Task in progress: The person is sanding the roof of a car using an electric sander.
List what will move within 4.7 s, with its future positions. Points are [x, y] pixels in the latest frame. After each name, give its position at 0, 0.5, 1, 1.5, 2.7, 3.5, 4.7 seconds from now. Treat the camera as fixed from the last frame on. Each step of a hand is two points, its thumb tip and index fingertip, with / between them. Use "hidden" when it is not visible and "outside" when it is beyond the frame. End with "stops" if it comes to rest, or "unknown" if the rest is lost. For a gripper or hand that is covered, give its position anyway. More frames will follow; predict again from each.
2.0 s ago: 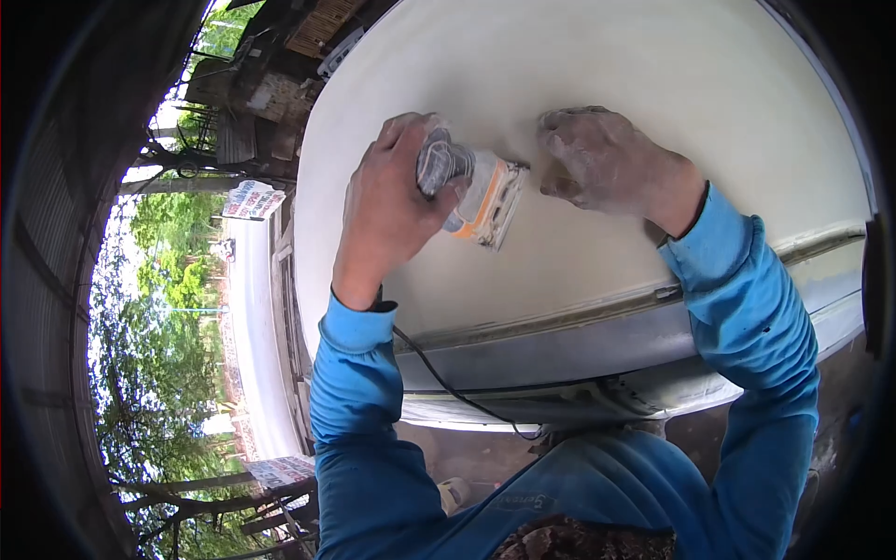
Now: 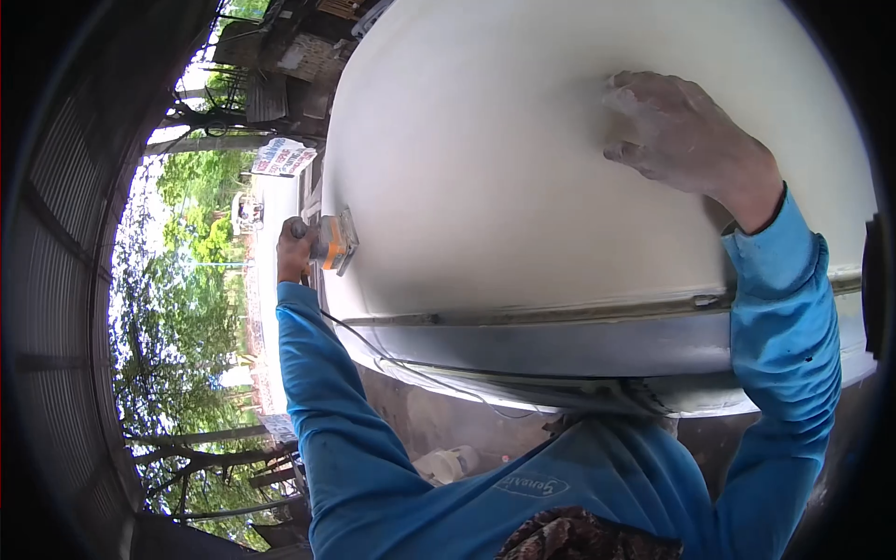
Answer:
orange and grey electric palm sander: [326, 241] [344, 218] [550, 87] [567, 44] [620, 64] [637, 163] [620, 216]
left hand: [316, 228]/[299, 220] [331, 204]/[313, 197] [541, 52]/[522, 23] [567, 7]/outside [616, 46]/outside [614, 173]/[650, 94] [578, 221]/[615, 139]
right hand: [622, 147]/[616, 95] [645, 130]/[630, 85] unknown

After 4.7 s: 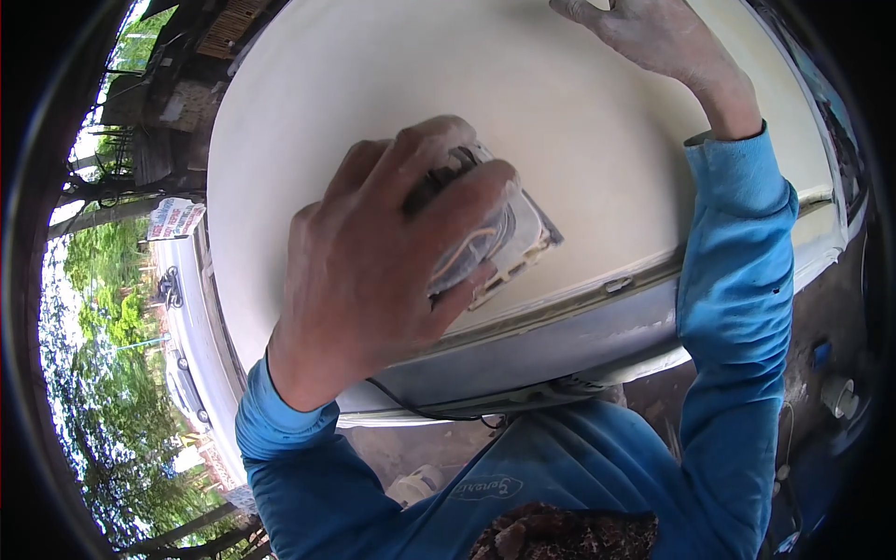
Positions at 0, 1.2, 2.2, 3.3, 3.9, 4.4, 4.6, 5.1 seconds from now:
orange and grey electric palm sander: [490, 231] [375, 177] [687, 182] [793, 140] [791, 137] [666, 159] [603, 222] [727, 212]
left hand: [446, 246]/[467, 148] [357, 168]/[341, 93] [700, 138]/[705, 36] unknown
right hand: [572, 4]/outside outside [811, 199]/[812, 187] [810, 220]/[820, 209] [809, 218]/[811, 199] [812, 209]/[807, 179] [808, 205]/[805, 177] [803, 208]/[814, 188]

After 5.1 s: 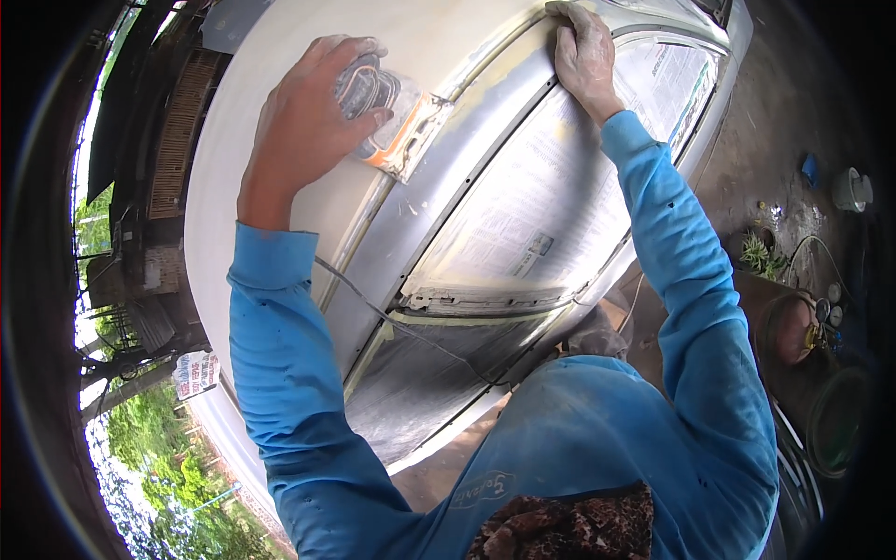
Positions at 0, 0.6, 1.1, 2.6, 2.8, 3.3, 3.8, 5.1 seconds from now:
orange and grey electric palm sander: [388, 115] [479, 22] [395, 96] [295, 303] [283, 333] [273, 393] [271, 430] [269, 424]
left hand: [375, 108]/[371, 48] [475, 3]/outside [380, 89]/[373, 30] [266, 288]/[237, 268] [259, 325]/[233, 305] [253, 389]/[238, 379] [257, 429]/[246, 418] [257, 422]/[241, 417]
right hand: [568, 32]/[559, 8] [568, 32]/[557, 10] [570, 31]/[556, 12] [584, 13]/outside [584, 11]/outside [591, 3]/outside outside outside

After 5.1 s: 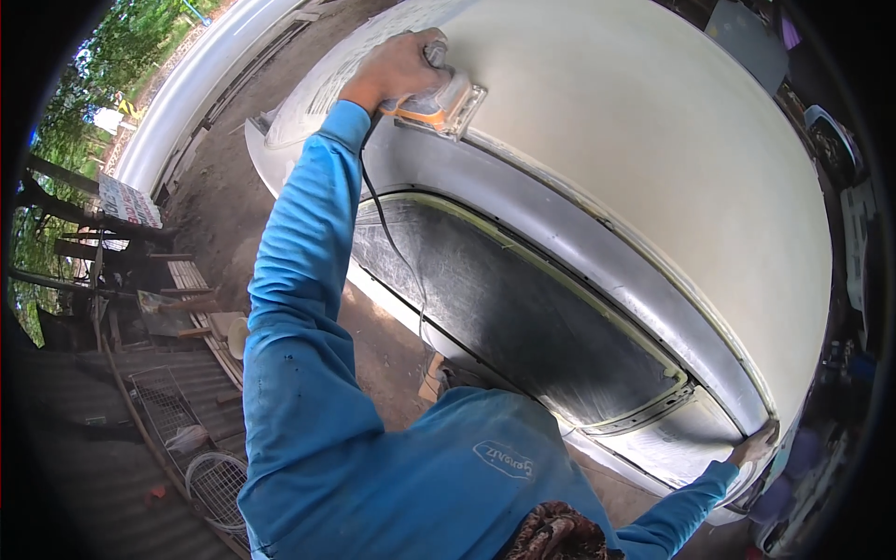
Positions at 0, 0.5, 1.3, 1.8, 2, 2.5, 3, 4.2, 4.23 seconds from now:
orange and grey electric palm sander: [440, 95] [482, 131] [439, 149] [375, 112] [415, 92] [467, 162] [349, 113] [416, 156] [446, 161]
left hand: [449, 77]/[443, 45] [496, 94]/[486, 61] [508, 121]/[483, 100] [383, 73]/[369, 72] [418, 90]/[399, 83] [542, 143]/[518, 116] [357, 114]/[347, 84] [420, 166]/[406, 122] [451, 174]/[436, 126]
right hand: [775, 422]/[777, 419] [780, 420]/[783, 420] [464, 161]/[500, 68] [363, 122]/[354, 53] [402, 137]/[396, 58] [491, 166]/[538, 91] [350, 143]/[335, 75] [405, 184]/[405, 108] [429, 190]/[440, 110]

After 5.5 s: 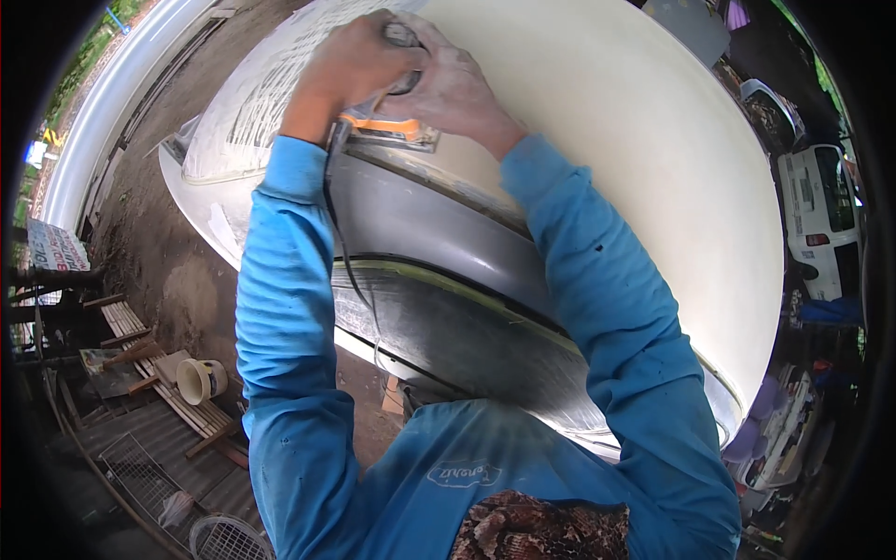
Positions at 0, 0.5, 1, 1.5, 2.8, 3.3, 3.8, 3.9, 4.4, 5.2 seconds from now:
orange and grey electric palm sander: [392, 104] [566, 150] [735, 344] [750, 392] [737, 272] [740, 261] [742, 250] [737, 239] [701, 211] [665, 207]
left hand: [419, 59]/[399, 33] [614, 125]/[584, 77] [719, 277]/[725, 238] [586, 143]/[587, 110] [582, 131]/[573, 87] [609, 76]/[590, 44] [618, 100]/[601, 63] [618, 122]/[605, 81] [550, 179]/[546, 122] [520, 10]/outside
right hand: [372, 105]/[397, 28] [530, 172]/[603, 103] [731, 342]/[762, 339] [756, 387]/[764, 401] [733, 266]/[763, 266] unknown

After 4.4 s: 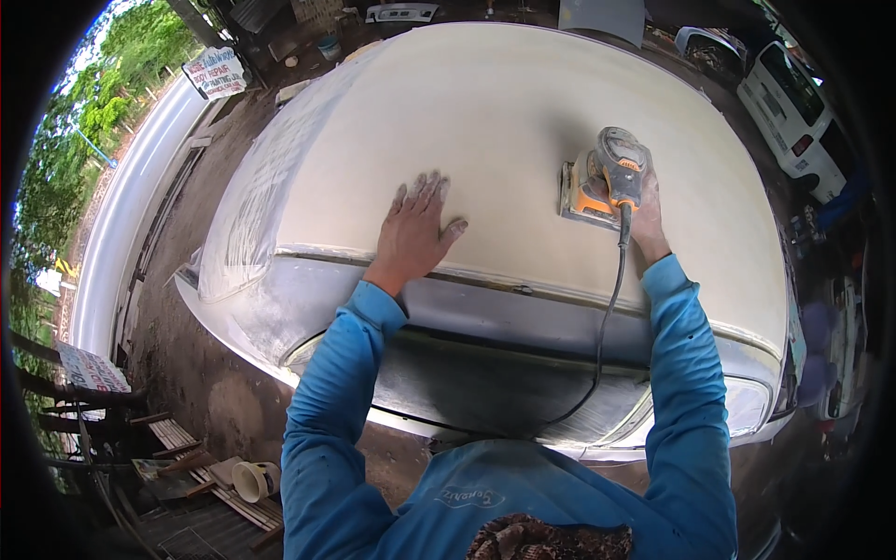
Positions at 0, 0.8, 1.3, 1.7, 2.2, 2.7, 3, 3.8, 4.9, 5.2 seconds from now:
orange and grey electric palm sander: [605, 179] [576, 194] [578, 178] [567, 177] [555, 165] [396, 131] [342, 145] [335, 196] [330, 186] [327, 197]
left hand: [458, 221]/[439, 176] [412, 84]/[392, 75] [359, 160]/[341, 139] [355, 206]/[333, 175] [400, 159]/[378, 134] [339, 239]/[324, 211] [327, 242]/[315, 218] [341, 172]/[317, 139] [331, 165]/[310, 141] [329, 174]/[307, 148]
right hand: [590, 184]/[618, 148] [563, 212]/[602, 165] [570, 186]/[590, 155] [559, 190]/[588, 146] [542, 173]/[567, 132] [383, 139]/[397, 105] [326, 155]/[335, 120] [420, 197]/[420, 147] [606, 200]/[611, 187] [603, 200]/[609, 189]

